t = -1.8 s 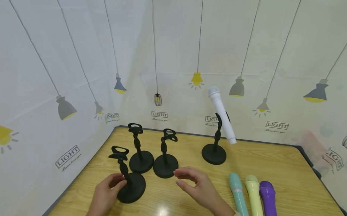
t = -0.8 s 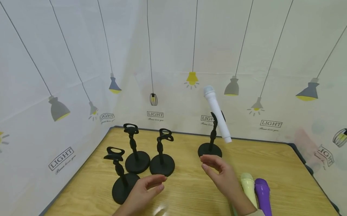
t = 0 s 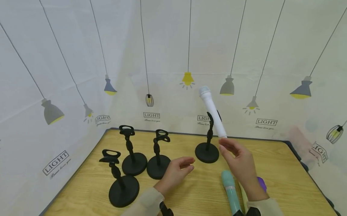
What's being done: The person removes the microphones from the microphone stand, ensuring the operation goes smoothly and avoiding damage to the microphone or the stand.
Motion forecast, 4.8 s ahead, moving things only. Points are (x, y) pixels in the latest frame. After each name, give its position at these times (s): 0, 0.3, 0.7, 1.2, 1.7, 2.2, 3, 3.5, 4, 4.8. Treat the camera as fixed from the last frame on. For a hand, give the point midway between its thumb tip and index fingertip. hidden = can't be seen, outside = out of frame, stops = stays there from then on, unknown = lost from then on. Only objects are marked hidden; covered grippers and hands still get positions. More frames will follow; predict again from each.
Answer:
white microphone: (213, 113) (213, 113) (213, 113) (213, 112) (212, 113) (208, 121) (206, 142) (207, 153) (207, 155) (204, 155)
black microphone stand: (209, 137) (209, 137) (209, 137) (210, 137) (208, 139) (205, 148) (204, 171) (204, 183) stops
left hand: (194, 159) (198, 155) (201, 146) (205, 142) (206, 142) (208, 151) (206, 173) (206, 184) stops
right hand: (218, 141) (223, 135) (224, 129) (220, 128) (220, 129) (221, 137) (226, 154) (229, 164) (226, 160) (194, 149)

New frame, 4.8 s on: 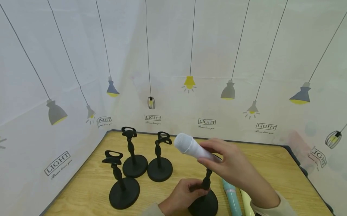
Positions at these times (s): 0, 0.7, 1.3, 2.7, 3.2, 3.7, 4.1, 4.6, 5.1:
white microphone: (207, 157) (205, 156) (192, 149) (177, 138) (190, 142) (208, 144) (227, 151) (242, 168) (253, 181)
right hand: (196, 151) (195, 152) (183, 146) (172, 137) (185, 142) (201, 142) (218, 145) (229, 154) (243, 163)

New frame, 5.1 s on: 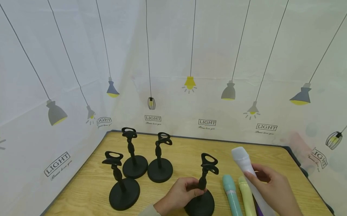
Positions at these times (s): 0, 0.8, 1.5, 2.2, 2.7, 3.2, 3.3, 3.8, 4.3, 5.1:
white microphone: (254, 182) (269, 197) hidden hidden hidden (275, 206) stops
right hand: (243, 164) (263, 185) unknown

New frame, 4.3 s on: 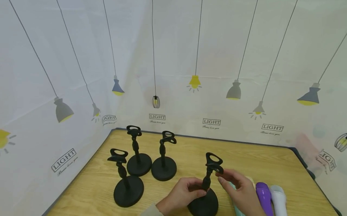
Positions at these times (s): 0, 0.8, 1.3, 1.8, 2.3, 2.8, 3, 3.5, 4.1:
black microphone stand: (206, 184) (207, 184) (207, 183) (206, 185) (204, 184) (191, 182) (188, 181) (178, 179) (165, 179)
left hand: (207, 183) (207, 184) (207, 184) (207, 183) (205, 183) (193, 183) (190, 182) (181, 180) (170, 179)
right hand: (216, 170) (201, 174) (202, 173) (203, 174) (202, 174) (196, 176) (196, 177) (198, 179) (199, 180)

